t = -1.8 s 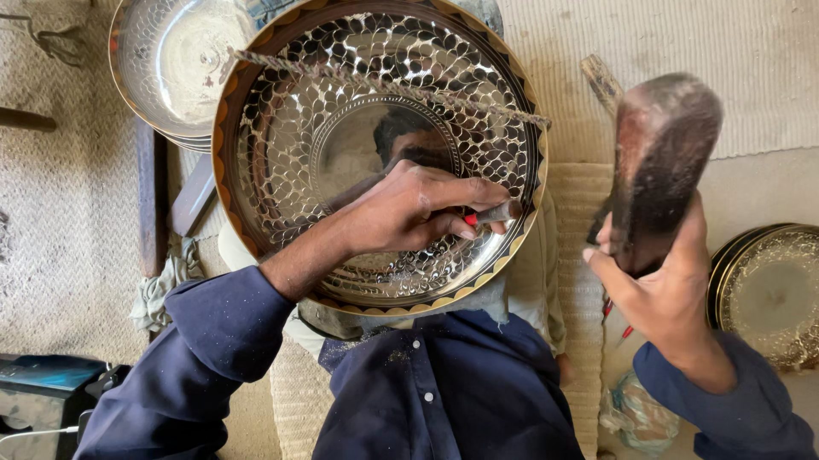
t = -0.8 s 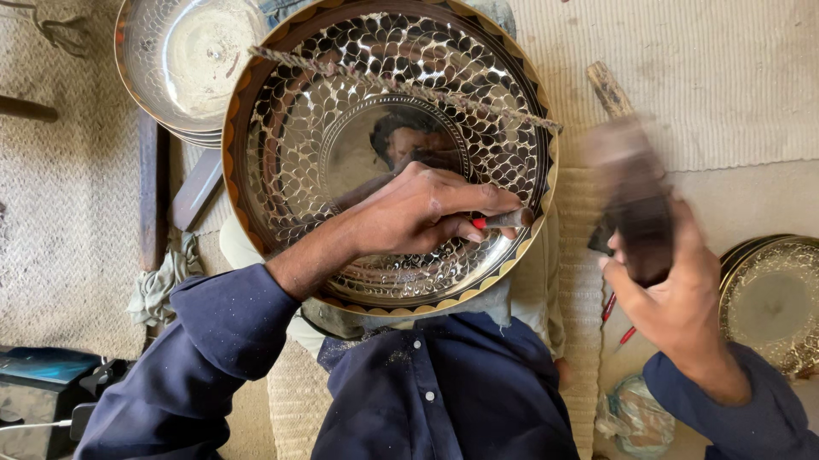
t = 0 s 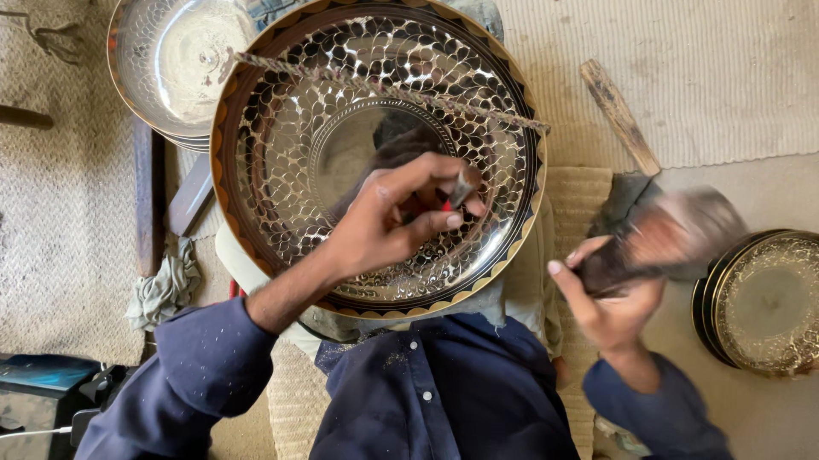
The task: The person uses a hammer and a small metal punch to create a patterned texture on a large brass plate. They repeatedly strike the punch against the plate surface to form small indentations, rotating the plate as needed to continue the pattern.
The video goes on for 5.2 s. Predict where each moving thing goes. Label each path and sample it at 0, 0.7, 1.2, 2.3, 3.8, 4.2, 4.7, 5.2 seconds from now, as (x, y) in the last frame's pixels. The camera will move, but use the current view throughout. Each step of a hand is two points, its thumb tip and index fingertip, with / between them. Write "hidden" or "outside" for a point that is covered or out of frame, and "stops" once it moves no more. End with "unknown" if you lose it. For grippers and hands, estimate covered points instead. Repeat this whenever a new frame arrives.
dark wooden mallet: (655, 243) (658, 236) (618, 239) (621, 222) (535, 208) (518, 202) (519, 179) (528, 168)
small metal punch with red tape: (461, 190) (491, 260) (489, 255) (488, 252) (452, 244) (457, 238) stops
left hand: (456, 221)/(472, 179) (476, 284)/(512, 243) (477, 282)/(509, 238) (476, 279)/(505, 238) (456, 262)/(457, 225) (460, 259)/(461, 220) (458, 257)/(463, 210) (460, 258)/(463, 211)
right hand: (560, 264)/(638, 221) (599, 295)/(662, 250) (620, 284)/(646, 228) (633, 275)/(648, 209) (583, 219)/(544, 166) (579, 219)/(561, 151) (582, 212)/(556, 155) (588, 218)/(566, 141)

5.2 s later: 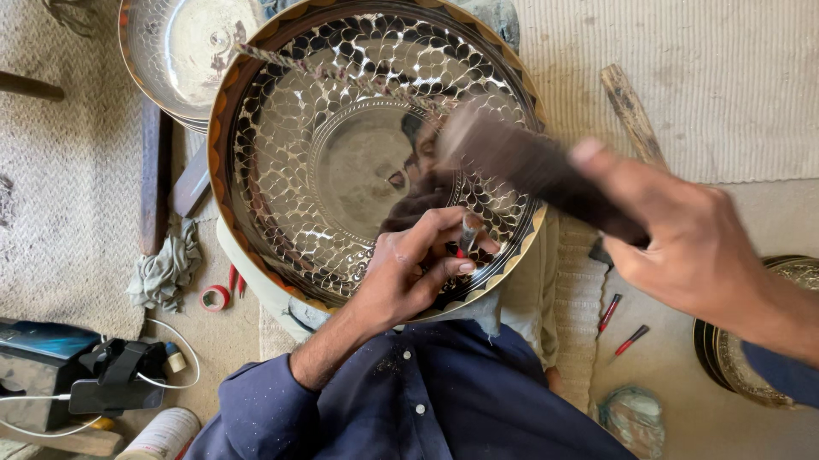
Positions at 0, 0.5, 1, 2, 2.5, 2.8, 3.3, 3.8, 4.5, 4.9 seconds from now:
dark wooden mallet: (544, 172) (537, 188) (707, 111) (547, 176) (555, 213) (558, 175) (582, 152) (526, 184) (531, 187) (535, 204)
small metal punch with red tape: (466, 239) (465, 235) (465, 231) (464, 234) (459, 245) (462, 232) (458, 221) (462, 228) (462, 232) (462, 237)
left hand: (466, 263)/(472, 215) (464, 256)/(461, 212) (463, 256)/(462, 209) (463, 257)/(469, 216) (461, 256)/(472, 219) (458, 255)/(468, 214) (461, 247)/(456, 200) (463, 248)/(468, 204) (461, 249)/(470, 210) (466, 250)/(466, 223)
right hand: (605, 228)/(587, 148) (605, 225)/(580, 145) (614, 219)/(657, 126) (601, 222)/(575, 164) (626, 222)/(585, 165) (632, 227)/(579, 165) (623, 203)/(628, 122) (605, 209)/(572, 167) (603, 218)/(589, 152) (615, 217)/(583, 156)

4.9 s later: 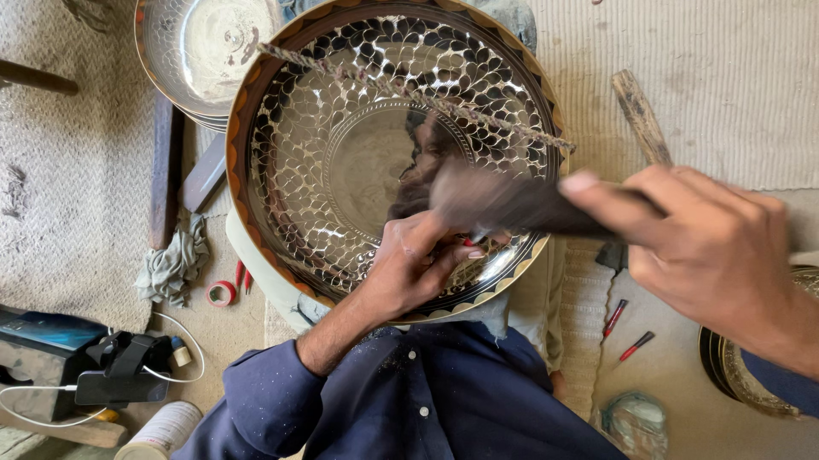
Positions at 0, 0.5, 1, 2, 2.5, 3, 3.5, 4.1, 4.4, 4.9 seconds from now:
dark wooden mallet: (550, 207) (611, 154) (572, 170) (593, 159) (662, 126) (716, 150) (561, 200) (574, 198) (605, 144) (562, 178)
small metal punch with red tape: (475, 238) (472, 220) (481, 223) (482, 223) (476, 218) (484, 217) (479, 227) (481, 224) (486, 217) (476, 198)
left hand: (478, 251)/(479, 224) (474, 238)/(478, 201) (479, 244)/(486, 205) (473, 244)/(486, 209) (475, 239)/(481, 201) (478, 242)/(488, 200) (480, 247)/(482, 221) (478, 242)/(489, 211) (475, 241)/(488, 202) (481, 223)/(488, 176)
right hand: (629, 221)/(602, 160) (632, 206)/(648, 177) (617, 220)/(602, 163) (629, 217)/(610, 160) (621, 214)/(632, 153) (624, 220)/(637, 188) (630, 222)/(592, 171) (640, 209)/(585, 154) (631, 216)/(607, 145) (626, 236)/(625, 171)

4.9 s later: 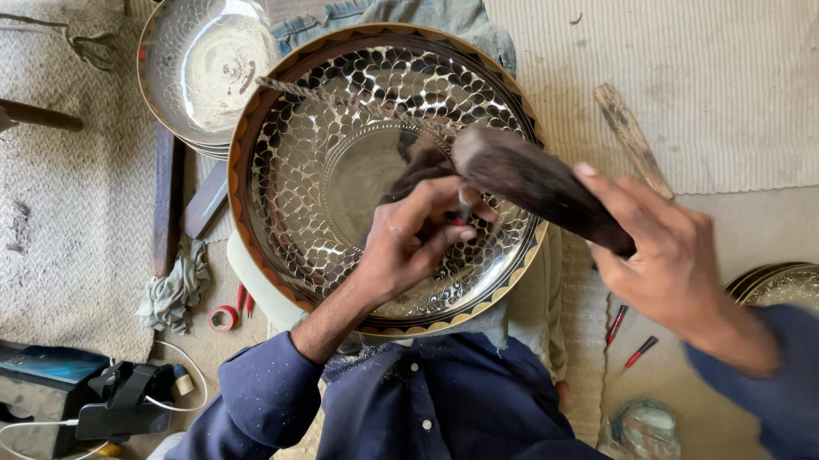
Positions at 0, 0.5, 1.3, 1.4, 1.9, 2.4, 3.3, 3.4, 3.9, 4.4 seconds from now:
dark wooden mallet: (544, 188) (648, 215) (562, 197) (584, 182) (552, 194) (592, 164) (606, 226) (614, 251) (686, 249) (648, 228)
small metal punch with red tape: (465, 208) (488, 221) (490, 221) (491, 221) (488, 223) (492, 219) (481, 200) (492, 212) (506, 238) (513, 238)
left hand: (470, 231)/(474, 187) (480, 242)/(493, 201) (480, 243)/(497, 199) (479, 241)/(498, 199) (476, 242)/(496, 204) (476, 240)/(491, 201) (483, 224)/(490, 180) (495, 238)/(504, 191) (489, 253)/(514, 215) (490, 253)/(521, 214)
right hand: (607, 239)/(599, 178) (574, 261)/(652, 224) (605, 249)/(623, 182) (606, 238)/(633, 173) (614, 238)/(612, 172) (613, 234)/(649, 152) (554, 266)/(597, 228) (532, 271)/(562, 254) (626, 290)/(701, 254) (643, 272)/(683, 220)

